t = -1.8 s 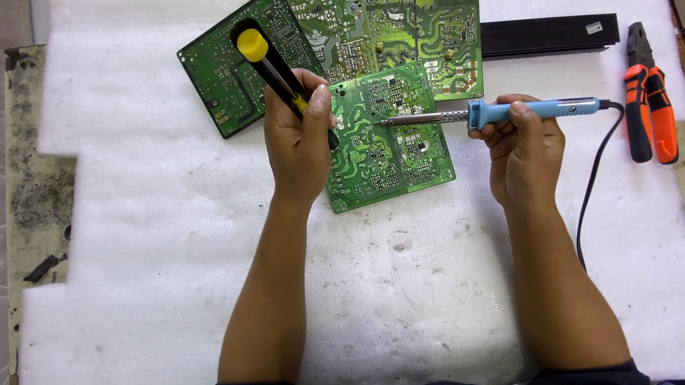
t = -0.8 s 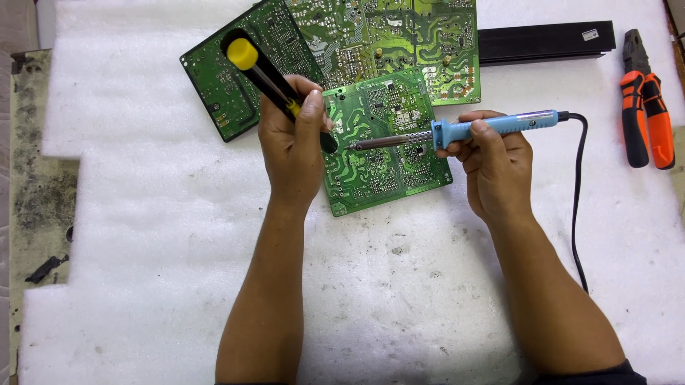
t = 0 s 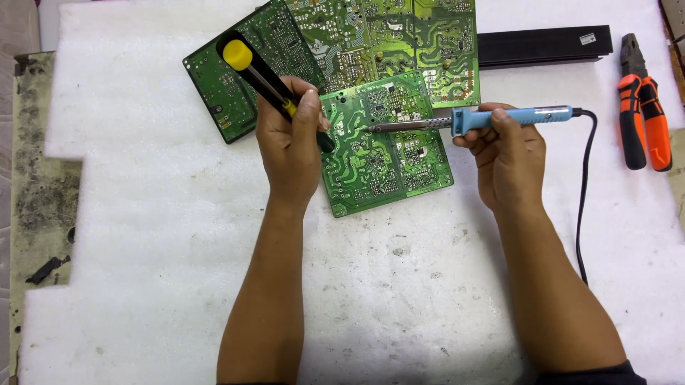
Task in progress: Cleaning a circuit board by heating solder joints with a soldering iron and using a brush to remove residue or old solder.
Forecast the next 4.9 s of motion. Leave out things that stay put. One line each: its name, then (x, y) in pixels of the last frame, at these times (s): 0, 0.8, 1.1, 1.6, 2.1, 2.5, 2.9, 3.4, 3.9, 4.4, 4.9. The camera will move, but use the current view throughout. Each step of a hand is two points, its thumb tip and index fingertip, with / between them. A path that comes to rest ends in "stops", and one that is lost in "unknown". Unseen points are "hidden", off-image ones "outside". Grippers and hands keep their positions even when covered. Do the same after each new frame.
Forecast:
blue soldering iron: (469, 121) (449, 134) (459, 139) (476, 119) (455, 127) (444, 135) (439, 137) (423, 137) (434, 115) (473, 110) (465, 118)
black and yellow desoldering pump: (275, 91) (272, 92) (266, 92) (271, 91) (270, 90) (240, 93) (231, 93) (204, 100) (227, 97) (258, 102) (271, 102)
left hand: (309, 92)/(313, 90) (306, 93)/(310, 90) (300, 90)/(305, 89) (305, 91)/(309, 90) (305, 90)/(309, 88) (275, 86)/(278, 87) (262, 85)/(265, 92) (229, 84)/(230, 93) (260, 86)/(265, 96) (289, 91)/(293, 95) (306, 96)/(307, 99)
right hand: (495, 116)/(482, 110) (472, 125)/(458, 119) (484, 129)/(469, 124) (506, 112)/(491, 107) (481, 115)/(466, 112) (471, 125)/(456, 120) (466, 126)/(451, 125) (451, 128)/(437, 124) (463, 109)/(449, 105) (505, 104)/(490, 98) (495, 109)/(480, 105)

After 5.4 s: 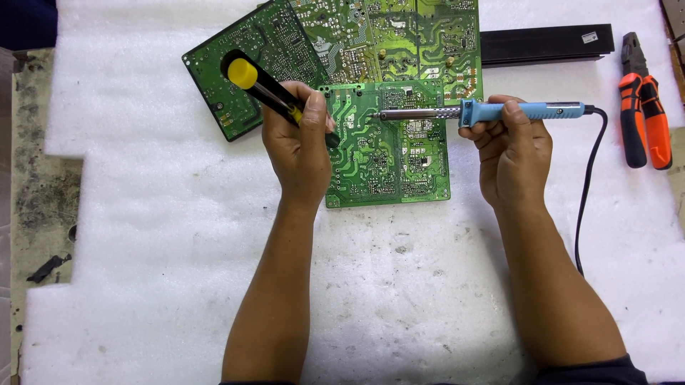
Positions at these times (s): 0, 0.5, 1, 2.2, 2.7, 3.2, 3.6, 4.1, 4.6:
blue soldering iron: (477, 112) (483, 118) (490, 103) (487, 106) (488, 102) (471, 113) (468, 117) (525, 104) (538, 104)
black and yellow desoldering pump: (280, 99) (283, 99) (285, 99) (286, 99) (287, 99) (285, 98) (285, 99) (214, 99) (265, 99)
left hand: (315, 96)/(318, 99) (319, 95)/(320, 98) (325, 100)/(321, 105) (323, 98)/(324, 99) (325, 97)/(325, 99) (326, 98)/(324, 98) (323, 97)/(324, 99) (243, 85)/(247, 93) (291, 93)/(293, 96)
right hand: (511, 106)/(494, 101) (515, 107)/(500, 104) (520, 96)/(507, 93) (518, 101)/(504, 95) (520, 96)/(505, 92) (503, 104)/(487, 99) (498, 108)/(482, 102) (564, 92)/(544, 95) (579, 88)/(558, 93)

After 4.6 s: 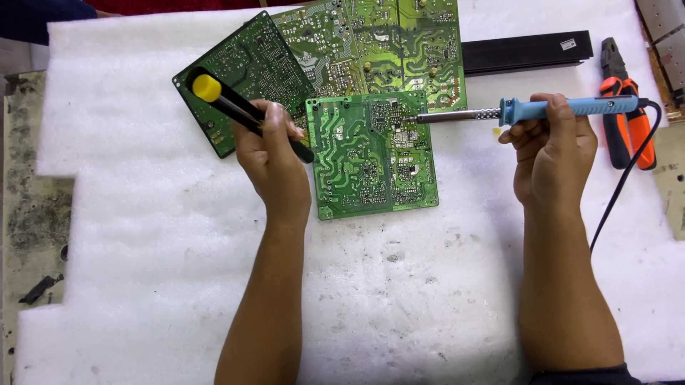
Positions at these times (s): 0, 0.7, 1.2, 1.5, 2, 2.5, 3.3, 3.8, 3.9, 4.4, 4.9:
blue soldering iron: (519, 111) (500, 111) (484, 116) (473, 121) (462, 128) (485, 123) (491, 107) (465, 119) (466, 120) (459, 130) (489, 123)
black and yellow desoldering pump: (249, 117) (243, 126) (296, 123) (296, 120) (299, 123) (298, 122) (298, 118) stops
small bright green circuit board: (372, 155) (390, 154) stops
left hand: (275, 109)/(278, 113) (267, 116)/(275, 123) (322, 123)/(328, 127) (324, 121)/(330, 125) (324, 120)/(332, 126) (334, 125)/(331, 127) stops
right hand: (557, 95)/(537, 100) (541, 105)/(521, 102) (517, 109)/(504, 103) (503, 113)/(490, 107) (496, 118)/(476, 117) (516, 107)/(501, 109) (525, 96)/(510, 97) (497, 107)/(480, 107) (497, 108)/(480, 107) (488, 117)/(472, 115) (521, 106)/(504, 108)

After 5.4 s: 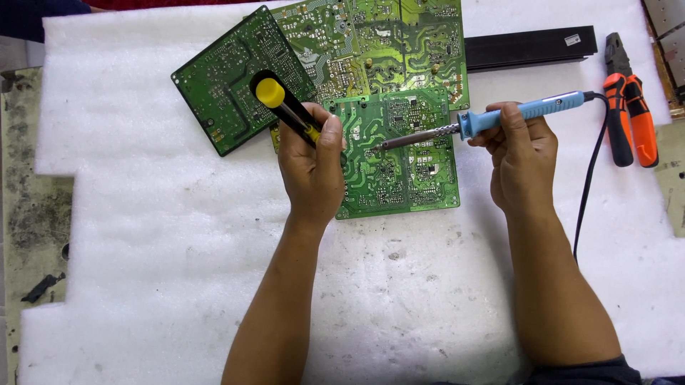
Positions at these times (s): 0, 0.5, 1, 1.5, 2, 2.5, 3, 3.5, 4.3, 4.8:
blue soldering iron: (477, 122) (490, 121) (482, 123) (483, 137) (489, 141) (530, 128) (517, 132) (514, 144) (516, 130) (504, 139)
black and yellow desoldering pump: (298, 118) (290, 118) (297, 116) (302, 117) (303, 117) (311, 117) (317, 119) (317, 119) (317, 121) (311, 118)
left hand: (334, 122)/(332, 124) (324, 120)/(326, 120) (333, 122)/(333, 123) (341, 124)/(339, 124) (341, 123)/(339, 125) (349, 127)/(346, 128) (354, 129)/(351, 131) (353, 128)/(351, 131) (354, 128)/(352, 131) (348, 126)/(345, 127)
right hand: (509, 105)/(491, 108) (525, 100)/(506, 106) (515, 103)/(496, 108) (506, 128)/(496, 123) (517, 134)/(509, 128) (573, 101)/(551, 112) (554, 110)/(541, 117) (545, 127)/(533, 127) (552, 108)/(537, 112) (546, 121)/(525, 124)

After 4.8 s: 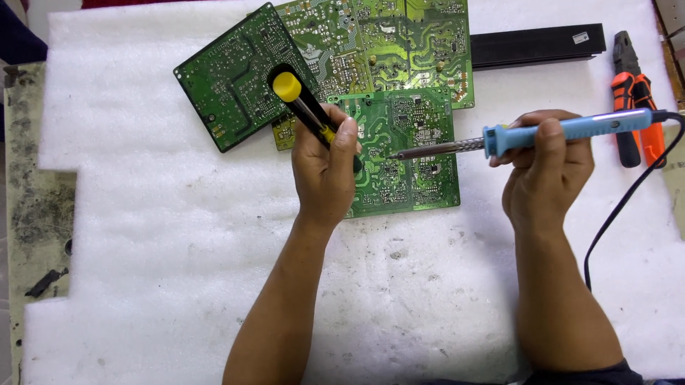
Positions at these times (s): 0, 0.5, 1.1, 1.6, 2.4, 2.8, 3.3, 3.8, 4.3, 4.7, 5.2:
blue soldering iron: (508, 139) (490, 144) (500, 119) (476, 118) (525, 125) (520, 133) (503, 110) (459, 119) (454, 132) (447, 131) (466, 129)
black and yellow desoldering pump: (314, 117) (293, 106) (295, 106) (300, 109) (300, 112) (316, 116) (307, 112) (262, 111) (222, 114) (234, 110) (242, 118)
left hand: (350, 125)/(347, 126) (328, 114)/(328, 115) (330, 115)/(330, 116) (331, 115)/(335, 116) (336, 119)/(336, 121) (350, 125)/(349, 124) (340, 119)/(344, 122) (282, 103)/(281, 95) (241, 103)/(235, 88) (242, 102)/(230, 88) (195, 121)/(258, 102)
right hand: (552, 122)/(530, 125) (523, 133)/(510, 129) (536, 101)/(518, 107) (511, 107)/(492, 106) (564, 98)/(542, 113) (558, 112)/(541, 118) (543, 95)/(522, 98) (493, 110)/(475, 106) (484, 118)/(471, 116) (476, 121)/(463, 117) (499, 115)/(483, 114)

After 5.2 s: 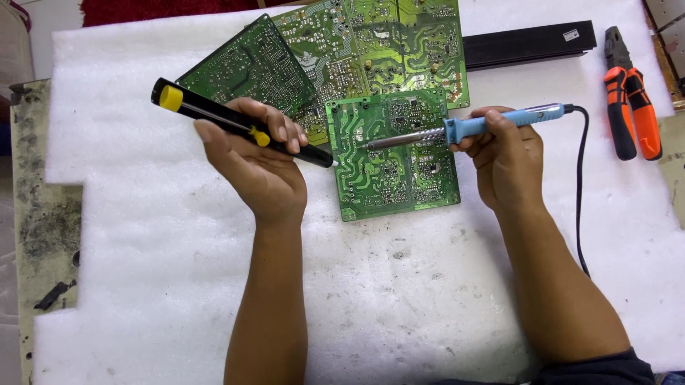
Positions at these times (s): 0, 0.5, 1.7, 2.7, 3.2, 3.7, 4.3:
blue soldering iron: (462, 128) (472, 120) (475, 103) (454, 128) (481, 116) (462, 123) (466, 126)
black and yellow desoldering pump: (243, 125) (248, 144) (297, 136) (264, 128) (235, 129) (234, 126) (262, 129)
left hand: (198, 130)/(258, 109) (170, 160)/(271, 158) (298, 102)/(310, 126) (274, 102)/(278, 114) (238, 100)/(248, 112) (245, 100)/(250, 106) (276, 107)/(284, 119)
right hand: (493, 114)/(478, 113) (503, 106)/(486, 110) (521, 100)/(499, 93) (496, 119)/(475, 116) (529, 112)/(504, 105) (505, 118)/(485, 107) (503, 114)/(486, 110)

